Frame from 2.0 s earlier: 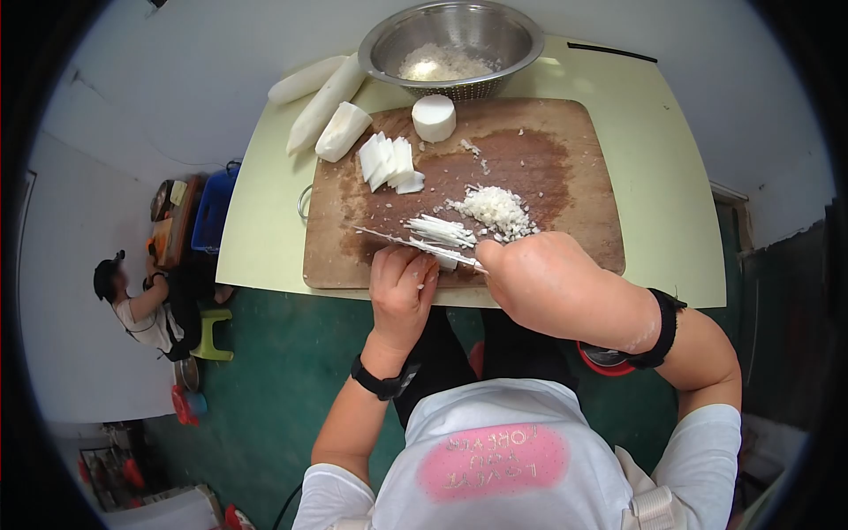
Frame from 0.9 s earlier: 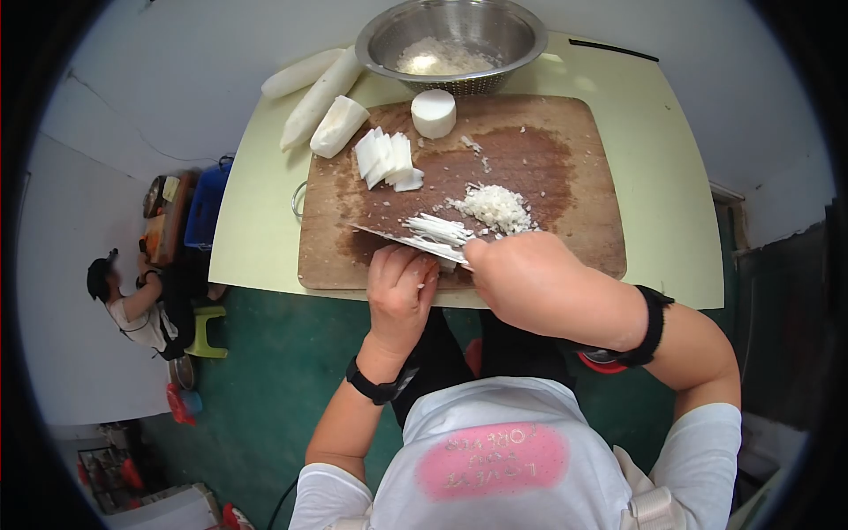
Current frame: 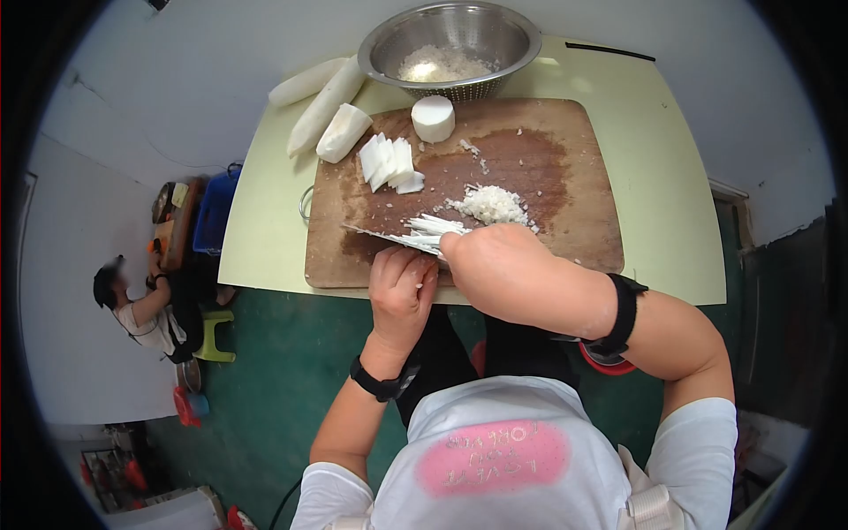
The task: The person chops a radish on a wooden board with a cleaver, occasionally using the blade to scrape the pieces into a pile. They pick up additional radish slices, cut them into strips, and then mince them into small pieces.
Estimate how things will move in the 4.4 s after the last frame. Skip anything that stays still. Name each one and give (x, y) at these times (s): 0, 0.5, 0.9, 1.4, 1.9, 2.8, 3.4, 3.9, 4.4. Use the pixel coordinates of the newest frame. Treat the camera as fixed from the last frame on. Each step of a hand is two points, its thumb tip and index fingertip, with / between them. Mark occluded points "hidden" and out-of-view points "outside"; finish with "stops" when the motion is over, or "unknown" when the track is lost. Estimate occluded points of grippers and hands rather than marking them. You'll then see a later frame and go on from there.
steel cleaver with black handle: (408, 241) (414, 250) (389, 240) (416, 256) (408, 247) (416, 236) (462, 184) (491, 193) (495, 209)
bunch of radish strips: (428, 236) (434, 240) (427, 233) (435, 241) (433, 236) (438, 239) (439, 245) (446, 243) (440, 225)
left hand: (432, 268)/(429, 258) (426, 271)/(424, 261) (426, 271)/(424, 261) (426, 275)/(422, 264) (425, 281)/(420, 269) (448, 284)/(435, 259) (438, 261)/(442, 216) (439, 258)/(450, 226) (445, 237)/(438, 218)
right hand: (469, 266)/(468, 261) (495, 283)/(488, 271) (454, 263)/(460, 258) (484, 284)/(485, 276) (472, 268)/(481, 263) (492, 265)/(502, 261) (535, 249)/(537, 236) (562, 262)/(563, 251) (563, 272)/(566, 262)

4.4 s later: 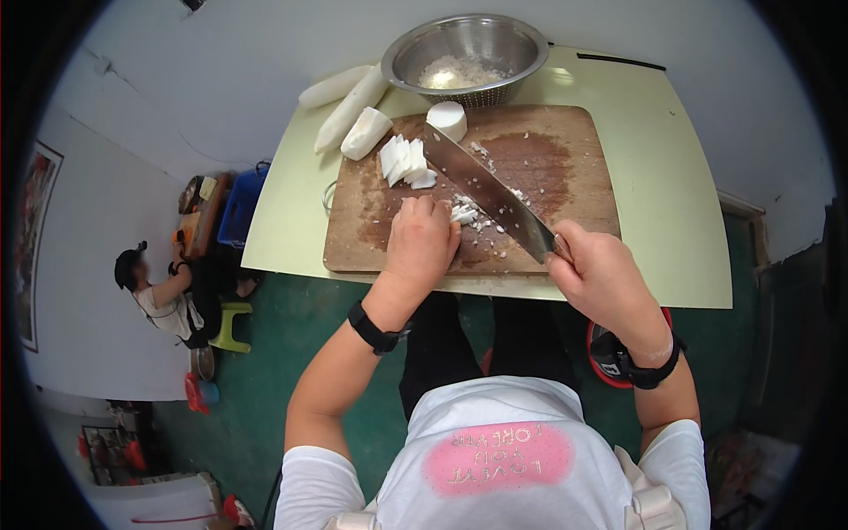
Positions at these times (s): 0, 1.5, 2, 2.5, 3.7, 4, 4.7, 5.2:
steel cleaver with black handle: (493, 197) (516, 167) (534, 157) (567, 148) (500, 197) (500, 201) (502, 204) (508, 208)
left hand: (453, 229)/(446, 210) (474, 165)/(497, 162) (480, 158)/(495, 157) (429, 173)/(441, 163) (461, 222)/(451, 199) (459, 223)/(453, 210) (417, 193)/(429, 161) (420, 183)/(425, 166)
right hand: (556, 257)/(559, 249) (555, 202)/(536, 219) (569, 199)/(551, 213) (592, 195)/(580, 208) (554, 249)/(566, 251) (552, 250)/(566, 247) (556, 255)/(570, 252) (563, 251)/(573, 248)

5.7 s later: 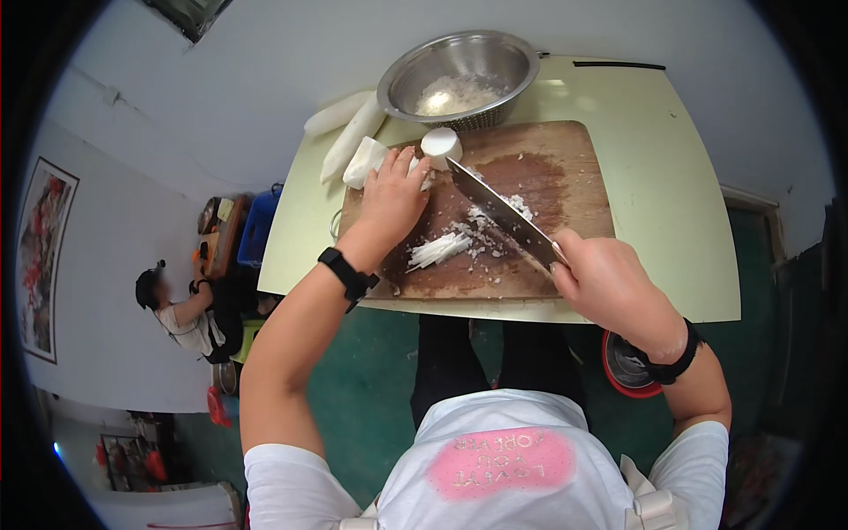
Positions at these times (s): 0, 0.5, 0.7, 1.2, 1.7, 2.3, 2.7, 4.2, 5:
steel cleaver with black handle: (505, 220) (491, 241) (487, 245) (468, 247) (461, 248) (447, 243) (434, 233) (431, 223) (422, 226)
left hand: (417, 194)/(424, 170) (447, 258)/(444, 239) (449, 256)/(443, 240) (450, 256)/(444, 242) (449, 254)/(445, 246) (449, 254)/(446, 245) (448, 253)/(443, 246) (444, 258)/(440, 252) (441, 257)/(437, 250)
right hand: (562, 262)/(572, 258) (553, 275)/(562, 270) (551, 281)/(559, 275) (531, 284)/(537, 277) (522, 289)/(528, 284) (508, 282)/(514, 276) (495, 272)/(502, 268) (481, 260)/(490, 254) (476, 263)/(486, 257)

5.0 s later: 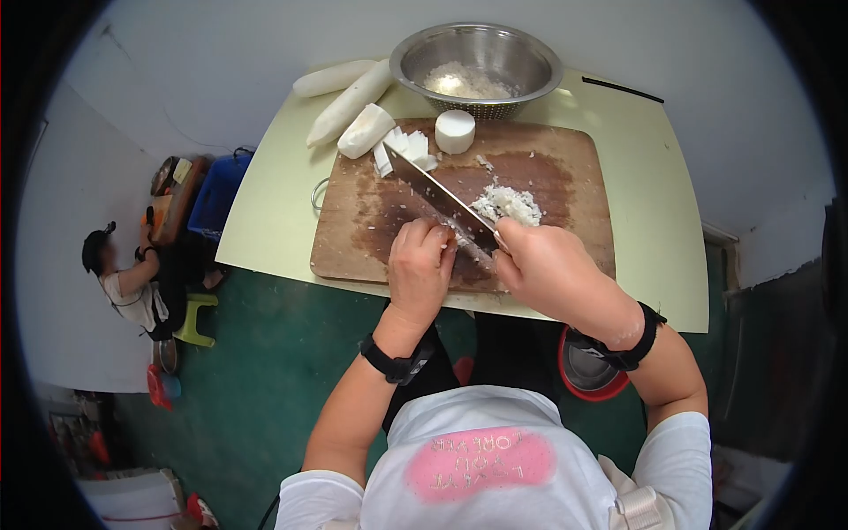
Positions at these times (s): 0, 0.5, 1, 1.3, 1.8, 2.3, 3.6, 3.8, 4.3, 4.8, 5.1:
steel cleaver with black handle: (445, 207) (435, 203) (450, 206) (438, 217) (442, 212) (426, 207) (427, 218) (417, 208) (423, 216) (424, 206) (417, 217)
bunch of radish strips: (443, 235) (441, 242) (442, 236) (437, 239) (441, 240) (437, 246) (434, 246) stops
left hand: (448, 243)/(447, 235) (450, 244)/(445, 231) (446, 247)/(444, 240) (447, 245)/(445, 238) (446, 245)/(444, 239) (445, 248)/(442, 237) (438, 250)/(437, 245) (438, 251)/(438, 244) stops
right hand: (502, 254)/(510, 249) (484, 249)/(493, 242) (505, 253)/(514, 249) (492, 265)/(501, 258) (497, 256)/(507, 254) (475, 251)/(484, 245) (479, 261)/(490, 257) (464, 245)/(477, 240) (478, 264)/(488, 259) (476, 251)/(485, 247) (471, 265)/(480, 263)

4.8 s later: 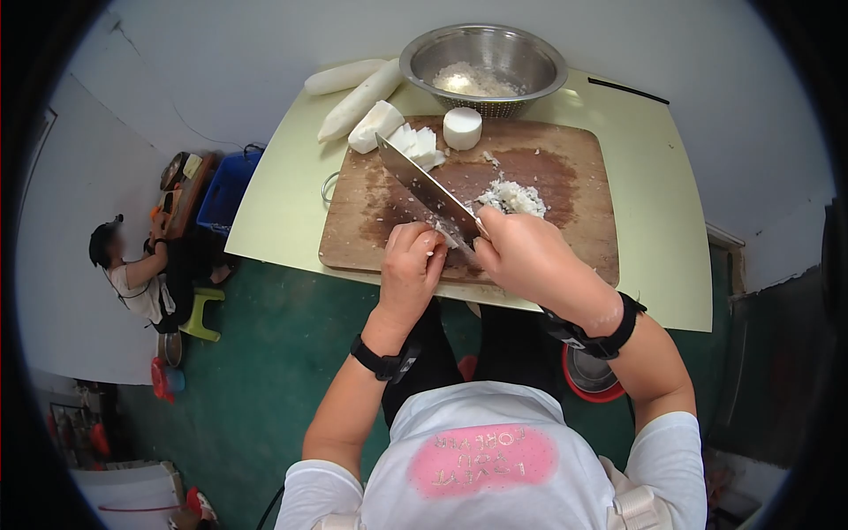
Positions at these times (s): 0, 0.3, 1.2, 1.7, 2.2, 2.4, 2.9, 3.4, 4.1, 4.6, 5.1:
steel cleaver with black handle: (432, 197) (425, 208) (426, 205) (410, 209) (430, 190) (423, 206) (408, 196) (411, 211) (406, 209) (413, 208) (402, 201)
bunch of radish strips: (439, 237) (437, 241) (431, 242) (428, 244) (432, 238) (431, 239) (429, 245) (424, 248) stops
left hand: (441, 247)/(439, 239) (440, 247)/(439, 238) (438, 247)/(436, 241) (436, 256)/(436, 241) (436, 251)/(434, 239) (437, 254)/(435, 241) (436, 254)/(433, 238) (433, 255)/(432, 243) (432, 257)/(430, 245) (430, 259)/(428, 247) (423, 257)/(419, 246)
right hand: (481, 241)/(491, 238) (476, 255)/(486, 253) (475, 253)/(485, 251) (457, 262)/(469, 255) (483, 242)/(492, 235) (481, 263)/(490, 254) (460, 244)/(469, 238) (464, 259)/(471, 254) (455, 252)/(466, 246) (467, 259)/(477, 256) (450, 244)/(460, 240)

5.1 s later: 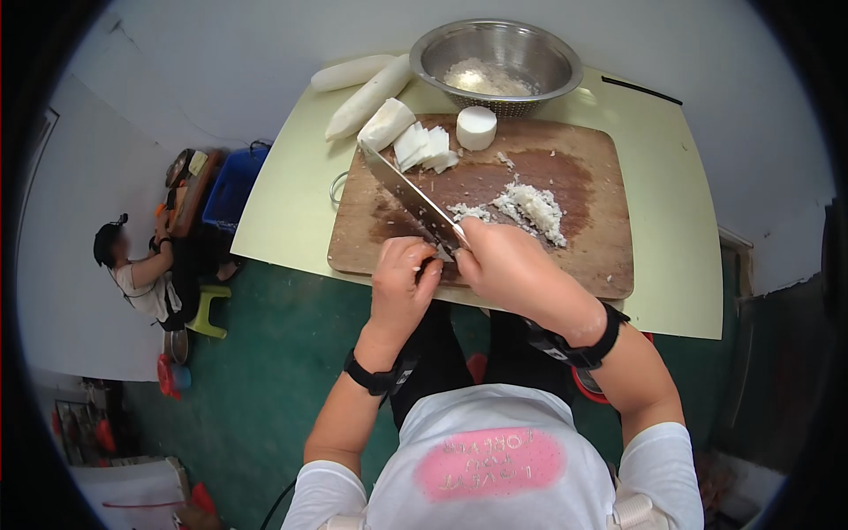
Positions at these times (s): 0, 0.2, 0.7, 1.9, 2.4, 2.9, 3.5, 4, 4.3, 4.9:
steel cleaver with black handle: (415, 205) (420, 212) (412, 205) (398, 213) (395, 219) (443, 210) (594, 169) (601, 177) (594, 176) (586, 182)
left hand: (436, 263)/(432, 252) (435, 262)/(432, 254) (433, 263)/(430, 256) (424, 266)/(419, 262) (408, 261)/(404, 259) (404, 260)/(403, 255) (500, 266)/(479, 220) (500, 252)/(493, 217) (507, 250)/(497, 219) (506, 247)/(493, 215)
right hand: (465, 252)/(475, 247) (473, 266)/(483, 263) (465, 257)/(474, 253) (448, 259)/(459, 254) (443, 258)/(456, 255) (492, 253)/(500, 249) (601, 228)/(593, 232) (607, 231)/(599, 232) (597, 231)/(591, 234) (595, 232)/(589, 234)

